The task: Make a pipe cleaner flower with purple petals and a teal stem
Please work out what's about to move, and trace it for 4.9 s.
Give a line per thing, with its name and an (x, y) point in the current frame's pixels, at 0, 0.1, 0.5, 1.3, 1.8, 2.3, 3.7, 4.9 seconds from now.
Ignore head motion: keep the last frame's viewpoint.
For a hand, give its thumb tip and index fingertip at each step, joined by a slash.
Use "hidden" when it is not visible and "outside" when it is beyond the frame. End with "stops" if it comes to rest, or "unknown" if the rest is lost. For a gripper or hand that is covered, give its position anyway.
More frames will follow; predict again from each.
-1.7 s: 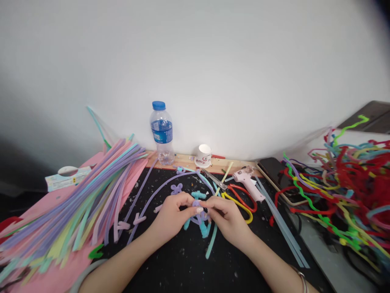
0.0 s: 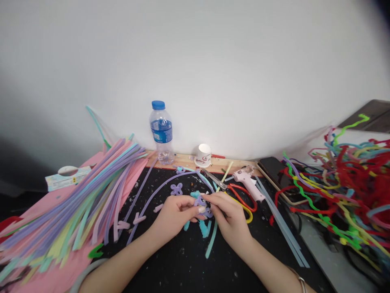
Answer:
purple pipe cleaner flower with yellow center: (202, 208) (202, 208) (202, 209) (201, 200) (203, 212) (202, 213) (204, 206) (203, 209)
left hand: (205, 208)/(206, 209) (205, 208)/(206, 209) (206, 208)/(207, 210) (201, 202)/(201, 194) (204, 215)/(203, 215) (203, 212)/(202, 217) (202, 200)/(201, 193) (200, 201)/(201, 204)
right hand: (212, 204)/(200, 198) (212, 204)/(200, 199) (210, 206)/(200, 203) (210, 200)/(207, 195) (209, 202)/(202, 203) (208, 204)/(200, 207) (208, 201)/(204, 196) (205, 199)/(206, 201)

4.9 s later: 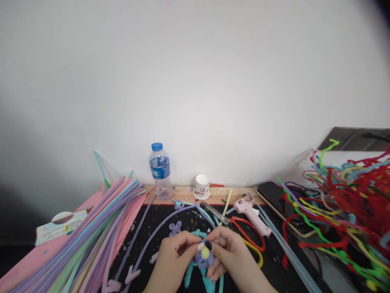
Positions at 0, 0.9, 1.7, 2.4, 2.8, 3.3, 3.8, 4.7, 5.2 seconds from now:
purple pipe cleaner flower with yellow center: (204, 254) (205, 251) (203, 252) (206, 242) (208, 247) (208, 250) (207, 252) (209, 262) (209, 250)
left hand: (200, 244)/(202, 247) (206, 252)/(205, 238) (202, 245)/(205, 248) (200, 250)/(200, 239) (205, 258)/(204, 264) (202, 260)/(205, 259) (205, 261)/(207, 266) (206, 269)/(203, 283) (206, 255)/(205, 273)
right hand: (204, 241)/(207, 243) (207, 241)/(211, 243) (206, 245)/(210, 247) (209, 237)/(212, 238) (208, 241)/(211, 234) (206, 243)/(209, 237) (206, 242)/(208, 242) (204, 252)/(215, 269) (208, 244)/(213, 261)

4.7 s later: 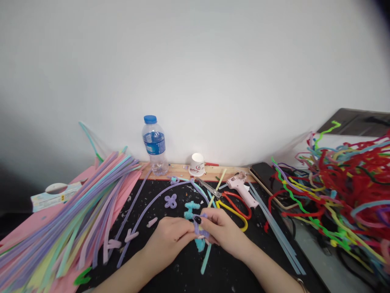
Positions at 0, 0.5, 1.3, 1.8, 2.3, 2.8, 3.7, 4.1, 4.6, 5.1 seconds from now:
purple pipe cleaner flower with yellow center: (200, 225) (201, 217) (194, 218) (194, 213) (196, 218) (193, 221) (196, 214) (196, 216) (198, 210) (201, 205)
left hand: (197, 230)/(194, 240) (198, 220)/(196, 234) (192, 210)/(193, 220) (197, 214)/(197, 222) (200, 218)/(198, 228) (204, 232)/(200, 234) (195, 226)/(191, 234) (197, 229)/(192, 234) (187, 213)/(182, 214) (191, 221)/(184, 218)
right hand: (196, 217)/(205, 231) (200, 212)/(204, 225) (199, 213)/(197, 214) (198, 214)/(200, 209) (199, 214)/(202, 216) (201, 216)/(207, 230) (202, 216)/(210, 231) (202, 216)/(209, 230) (205, 208)/(207, 218) (206, 202)/(208, 201)

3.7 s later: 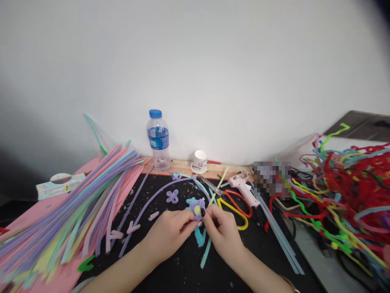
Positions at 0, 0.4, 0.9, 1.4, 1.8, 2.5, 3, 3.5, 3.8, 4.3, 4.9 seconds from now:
purple pipe cleaner flower with yellow center: (197, 210) (198, 212) (200, 206) (204, 202) (202, 207) (197, 210) (199, 207) (198, 216) (197, 218) (197, 221) (197, 224)
teal branched pipe cleaner stem: (192, 203) (192, 203) (192, 203) (192, 213) (181, 190) (184, 193) (183, 193) (183, 189) stops
left hand: (196, 221)/(192, 230) (198, 225)/(194, 229) (189, 209)/(184, 210) (193, 217)/(186, 214) (188, 197)/(186, 197) (194, 207)/(191, 195) (192, 201)/(190, 194) (191, 209)/(191, 210) (197, 215)/(194, 229) (198, 217)/(199, 229) (200, 216)/(200, 232)
right hand: (204, 213)/(211, 227) (204, 213)/(211, 226) (207, 205)/(209, 215) (209, 199)/(210, 198) (206, 206)/(206, 200) (205, 204)/(208, 207) (204, 202)/(205, 209) (203, 211)/(204, 219) (204, 211)/(204, 223) (204, 214)/(197, 214) (205, 216)/(201, 221)

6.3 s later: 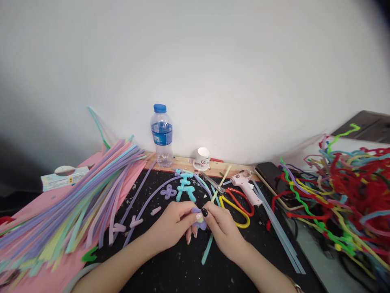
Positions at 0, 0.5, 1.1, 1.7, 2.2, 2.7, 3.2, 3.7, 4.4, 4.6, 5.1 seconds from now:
purple pipe cleaner flower with yellow center: (200, 218) (214, 200) (207, 206) (199, 207) (200, 205) (198, 210) (192, 205) stops
teal branched pipe cleaner stem: (186, 186) (187, 185) (187, 188) (192, 185) (193, 187) (177, 175) (184, 178) (181, 179) (183, 182) stops
pink hot glue gun: (246, 185) (246, 185) (246, 185) (246, 185) (246, 185) (246, 185) (243, 181) (248, 172) (225, 195) (221, 196) (220, 197)
left hand: (202, 214)/(197, 226) (183, 191)/(182, 190) (185, 195)/(183, 191) (193, 194)/(192, 185) (197, 201)/(195, 192) (183, 185)/(181, 178) (185, 187)/(183, 182) (186, 187)/(183, 186) stops
right hand: (204, 212)/(207, 226) (220, 197)/(223, 211) (211, 203)/(212, 211) (204, 203)/(209, 202) (205, 202)/(218, 202) (206, 205)/(209, 204) (242, 186)/(250, 177) (247, 178)/(246, 177) (221, 206)/(218, 200) (216, 208)/(216, 203) (216, 209)/(213, 202)

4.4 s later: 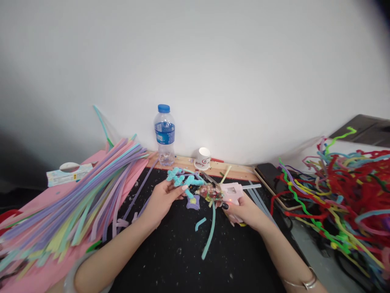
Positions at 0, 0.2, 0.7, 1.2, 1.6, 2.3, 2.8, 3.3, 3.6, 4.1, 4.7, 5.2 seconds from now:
purple pipe cleaner flower with yellow center: (193, 203) (193, 203) (193, 203) (193, 203) (193, 203) (193, 203) (193, 203) (193, 203) (193, 203) (195, 205) (206, 197) (204, 201)
teal branched pipe cleaner stem: (185, 180) (185, 183) (186, 181) (182, 178) (180, 178) (182, 180) (181, 180) (178, 177) (178, 176) (180, 174) (189, 181) (192, 185)
pink hot glue gun: (225, 193) (222, 194) (220, 195) (221, 196) (226, 192) (222, 196) (223, 194) (226, 183) (227, 180) (232, 182) stops
left hand: (188, 186)/(185, 185) (189, 187)/(187, 185) (187, 185)/(186, 184) (184, 181)/(182, 182) (184, 181)/(180, 184) (184, 184)/(181, 187) (184, 183)/(180, 186) (181, 180)/(178, 183) (183, 182)/(180, 181) (184, 182)/(181, 178) (190, 189)/(187, 183) (192, 194)/(191, 187)
right hand: (222, 203)/(219, 198) (217, 205)/(217, 201) (216, 207)/(213, 200) (217, 209)/(215, 202) (220, 201)/(218, 201) (218, 204)/(223, 207) (219, 201)/(224, 205) (226, 191)/(227, 189) (231, 188)/(234, 176) (199, 206)/(199, 203) (208, 200)/(207, 203) (205, 201)/(208, 208)

